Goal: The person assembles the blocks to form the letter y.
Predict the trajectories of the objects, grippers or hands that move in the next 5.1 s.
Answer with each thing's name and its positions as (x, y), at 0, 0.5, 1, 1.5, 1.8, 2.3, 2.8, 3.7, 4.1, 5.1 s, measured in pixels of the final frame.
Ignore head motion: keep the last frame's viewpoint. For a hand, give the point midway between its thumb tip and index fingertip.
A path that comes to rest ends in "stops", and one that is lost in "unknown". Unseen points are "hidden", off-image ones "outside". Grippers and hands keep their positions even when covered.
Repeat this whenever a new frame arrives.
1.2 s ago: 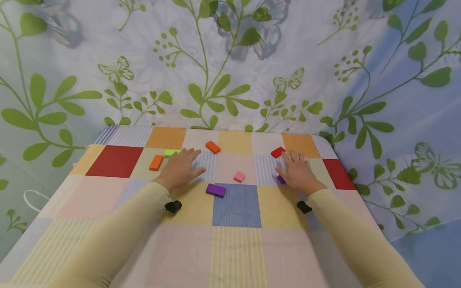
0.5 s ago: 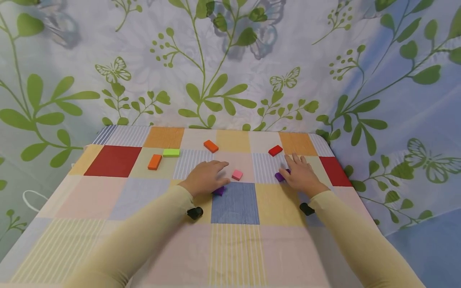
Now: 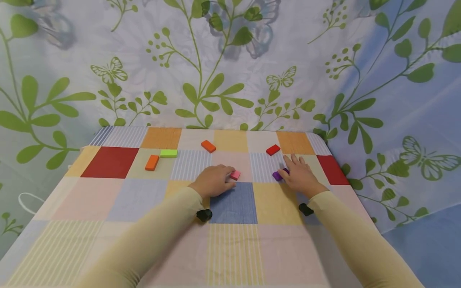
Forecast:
small pink square block: (236, 175) (237, 175) (237, 174) (236, 172) (234, 169) (231, 168) stops
purple rectangular block: (279, 174) (279, 174) (279, 174) (279, 174) (279, 174) (279, 174) (280, 174) (275, 170) (261, 163) (246, 159)
left hand: (238, 178) (240, 179) (240, 176) (239, 174) (237, 171) (234, 168) (233, 170) (232, 171) stops

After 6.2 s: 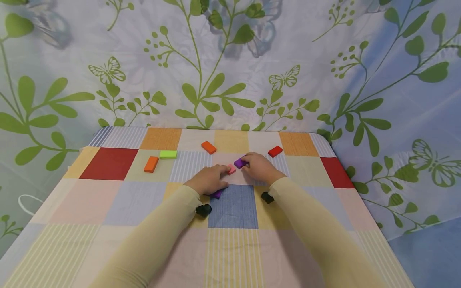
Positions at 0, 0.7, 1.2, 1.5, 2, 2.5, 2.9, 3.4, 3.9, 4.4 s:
right hand: (246, 164) (243, 166) (242, 166) (242, 166) (242, 166) (243, 167) (243, 166) (242, 166) (247, 163) (259, 160)

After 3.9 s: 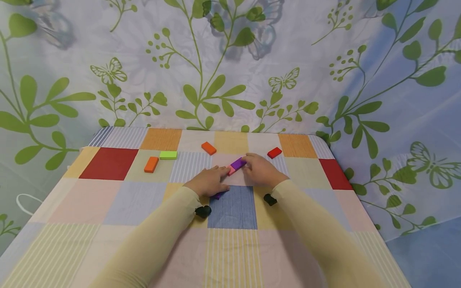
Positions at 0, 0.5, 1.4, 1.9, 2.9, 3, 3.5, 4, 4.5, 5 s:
right hand: (246, 164) (258, 161) (275, 158) stops

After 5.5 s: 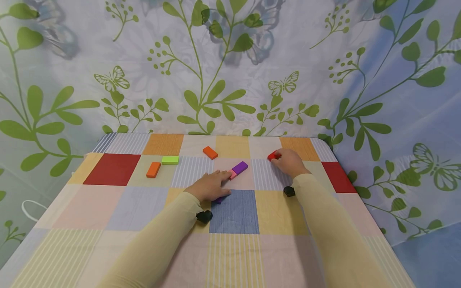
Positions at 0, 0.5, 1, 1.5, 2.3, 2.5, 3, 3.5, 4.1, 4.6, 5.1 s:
red rectangular block: (274, 156) (265, 155) (258, 156) (253, 159) (250, 160) stops
right hand: (277, 159) (269, 159) (262, 160) (258, 162) stops

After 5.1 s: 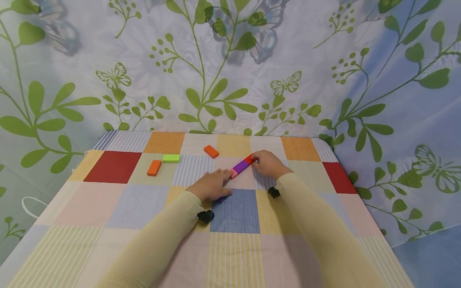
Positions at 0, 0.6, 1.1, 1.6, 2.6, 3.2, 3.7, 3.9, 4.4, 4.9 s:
purple rectangular block: (218, 200) (218, 200) (218, 200) (218, 200) (218, 200) (218, 200) (214, 196) (214, 196) (213, 196) (213, 191)
right hand: (256, 163) (254, 164) (250, 167) (246, 171) (247, 175) stops

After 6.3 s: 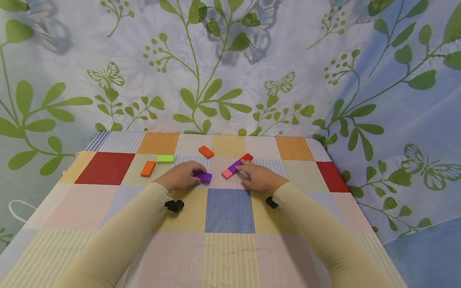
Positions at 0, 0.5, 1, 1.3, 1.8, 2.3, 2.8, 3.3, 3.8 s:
purple rectangular block: (202, 176) (202, 172) (204, 168) (205, 167) (206, 171) (212, 166) (216, 165) (220, 166) (220, 166)
left hand: (206, 178) (205, 173) (207, 170) (208, 168) (207, 170) (212, 165) (216, 163) (221, 164) (222, 164)

